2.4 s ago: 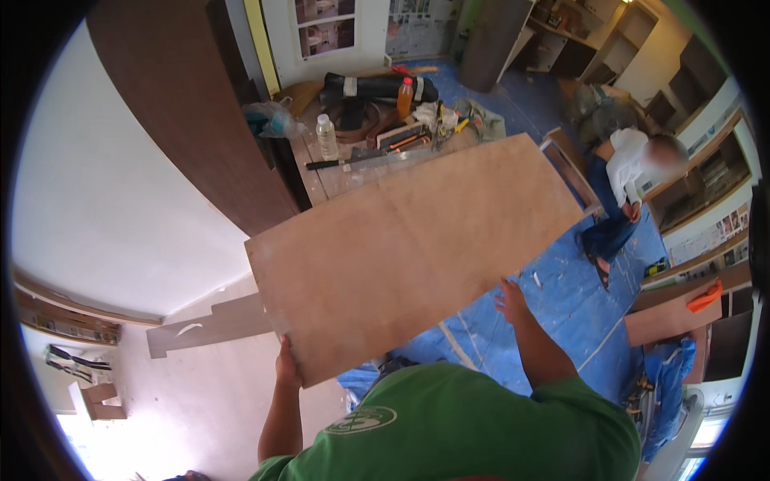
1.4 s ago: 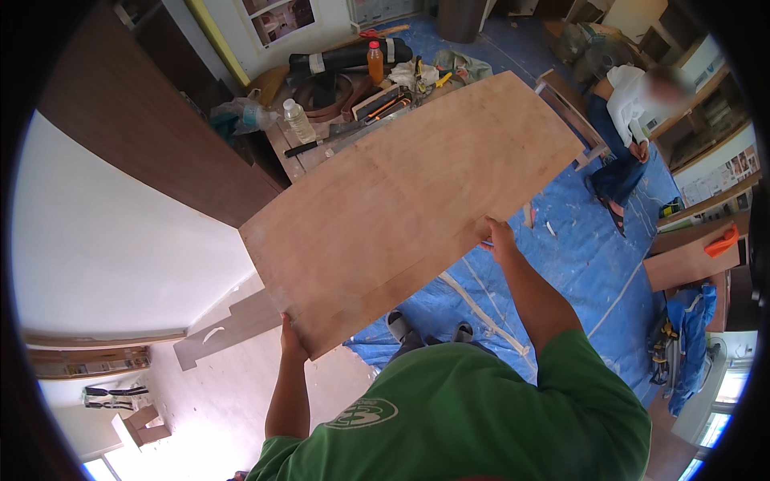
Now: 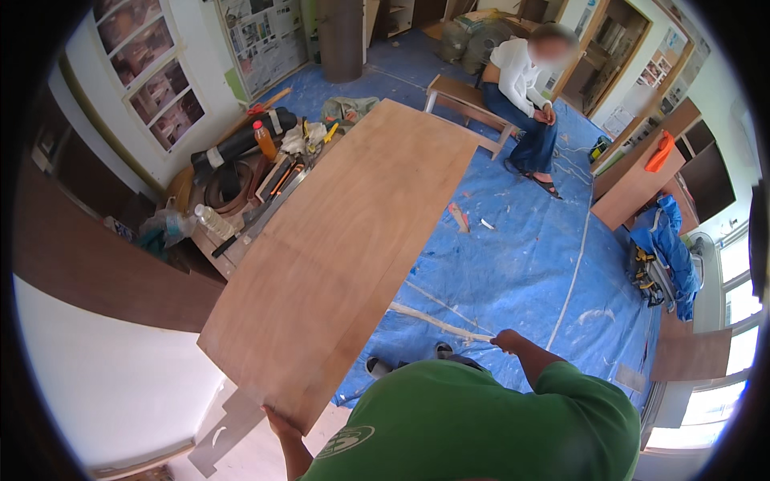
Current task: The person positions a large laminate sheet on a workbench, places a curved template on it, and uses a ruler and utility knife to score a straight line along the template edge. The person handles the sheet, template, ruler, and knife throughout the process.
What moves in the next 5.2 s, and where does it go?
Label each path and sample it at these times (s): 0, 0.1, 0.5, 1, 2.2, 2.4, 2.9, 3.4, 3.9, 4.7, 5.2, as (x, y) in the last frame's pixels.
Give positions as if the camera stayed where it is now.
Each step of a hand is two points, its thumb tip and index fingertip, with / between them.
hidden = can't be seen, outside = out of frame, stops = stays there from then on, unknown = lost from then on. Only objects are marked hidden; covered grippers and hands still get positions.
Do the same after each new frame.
yellow-handled tin snips: (313, 147) (313, 147) (313, 147) (313, 147) (313, 147) (313, 147) (315, 152) (318, 151) (317, 133) (349, 188) (345, 185)
left hand: (259, 407)/(275, 398) (259, 405)/(276, 397) (257, 397)/(272, 393) (330, 436)/(323, 442) (283, 251)/(264, 255) stops
right hand: (488, 344)/(497, 347) (486, 340)/(491, 341) (440, 315)/(446, 309) (472, 343)/(477, 358) (333, 178)/(335, 175) (326, 155)/(320, 151) (328, 152)/(310, 149) (326, 152)/(315, 148) (324, 137)/(314, 131) (353, 191)/(344, 185) (301, 177)/(304, 173)

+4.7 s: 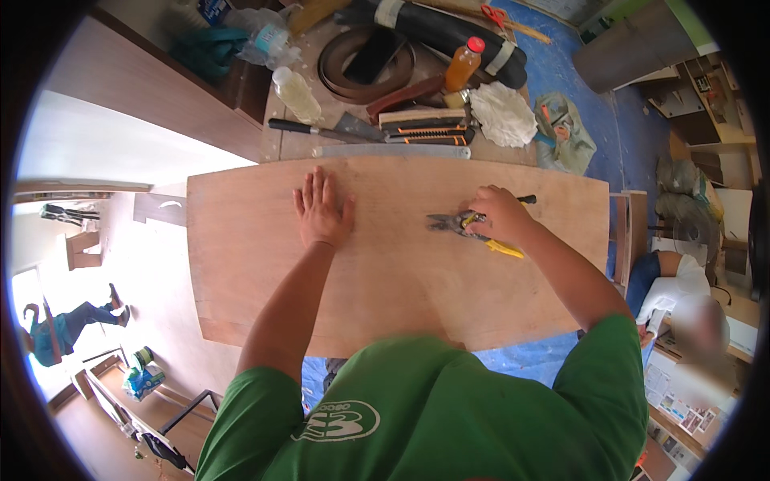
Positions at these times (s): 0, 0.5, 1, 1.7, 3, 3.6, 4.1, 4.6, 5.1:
reddish-brown wooden hand plane: (405, 95) (405, 95) (409, 96) (415, 103) stops
right hand: (471, 232)/(472, 213) (446, 157)/(455, 154) (436, 103)/(442, 107) (446, 99)/(446, 101) (432, 126)/(435, 116) (453, 155)/(455, 140) (457, 155)/(466, 143) (462, 150)/(474, 136) (449, 151)/(449, 143)

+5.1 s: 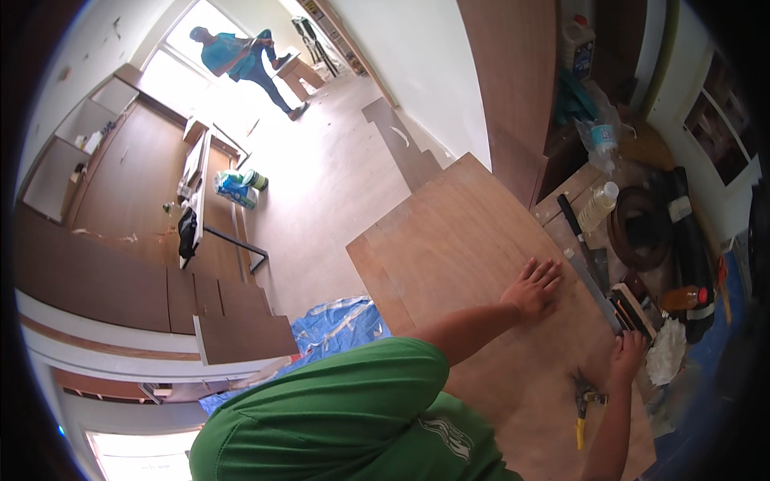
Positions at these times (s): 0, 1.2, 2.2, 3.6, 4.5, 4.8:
large plywood board: (499, 315) (499, 315) (499, 315) (499, 315) (512, 344) (513, 345)
left hand: (556, 306)/(560, 275) (551, 304)/(557, 274) (550, 301)/(556, 270) (550, 293)/(558, 265) (398, 283)/(415, 286) (398, 282)/(414, 286)
right hand: (621, 339)/(626, 333) (599, 311)/(602, 303) (615, 311)/(618, 309) (574, 428)/(593, 426) outside outside

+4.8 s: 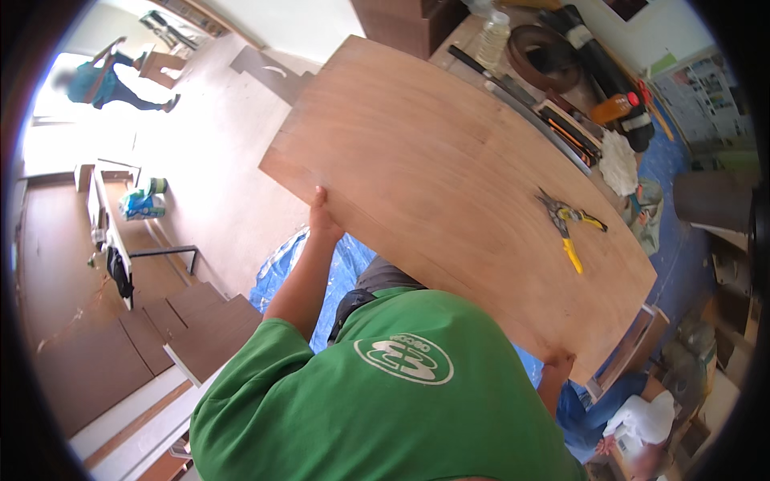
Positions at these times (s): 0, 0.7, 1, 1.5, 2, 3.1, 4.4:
large plywood board: (460, 198) (453, 193) (456, 191) (456, 191) (454, 194) (478, 195) (499, 214)
left hand: (320, 185)/(337, 184) (324, 190)/(340, 186) (343, 236)/(350, 241) (259, 194)/(271, 197) (303, 118)/(306, 124) (314, 111)/(316, 114) (287, 98)/(299, 108)
right hand: (575, 354)/(567, 345) (574, 358)/(563, 357) (543, 341)/(533, 347) (492, 320)/(491, 330) (466, 292)/(476, 301) (477, 280)/(488, 287) (386, 325)/(388, 333)

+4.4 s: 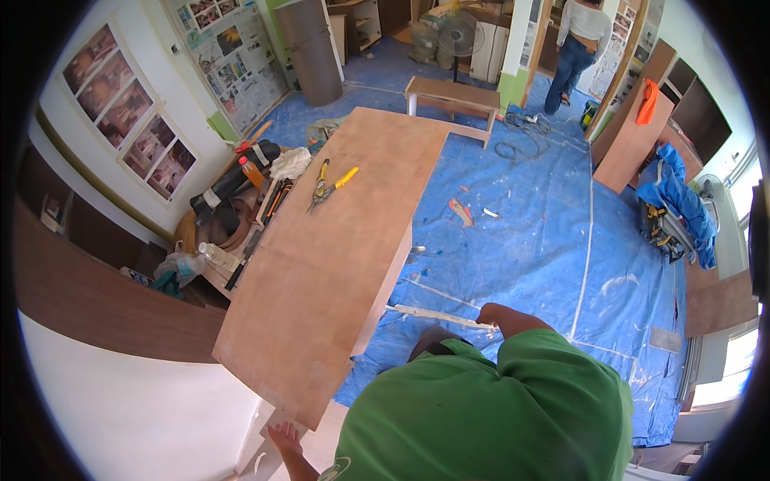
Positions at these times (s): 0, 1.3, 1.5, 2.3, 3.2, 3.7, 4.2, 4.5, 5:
large plywood board: (334, 247) (291, 300) stops
long brown laminate sheet with tape: (259, 451) (259, 451) (259, 451) (259, 451) (259, 451) (259, 439) (256, 440) (233, 453) (192, 477)
left hand: (266, 426)/(279, 422) (412, 441)/(417, 441) (411, 450)/(411, 450) outside (304, 436)/(310, 434) (304, 435)/(309, 435) (301, 438)/(305, 438) (290, 444)/(294, 445) (258, 466)/(260, 467)
right hand: (470, 323)/(480, 320) (426, 313)/(424, 310) (391, 340)/(385, 334) (294, 369)/(281, 332) (293, 377)/(276, 335) (301, 370)/(284, 329) (297, 371)/(281, 331) stops

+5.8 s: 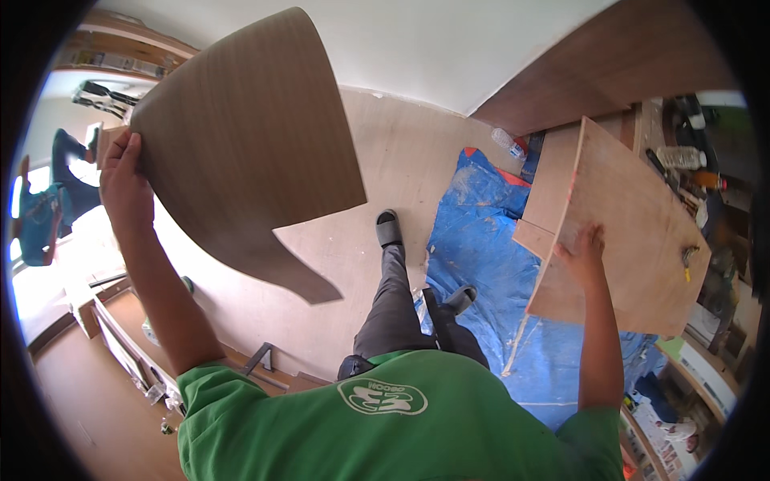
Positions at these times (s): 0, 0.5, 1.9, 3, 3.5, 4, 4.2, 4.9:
long brown laminate sheet with tape: (247, 144) (132, 263) hidden hidden hidden hidden hidden (698, 346)
left hand: (129, 139)/(136, 130) (47, 293)/(50, 268) unknown
right hand: (555, 248)/(587, 222) (555, 302)/(563, 299) outside/(647, 478) unknown

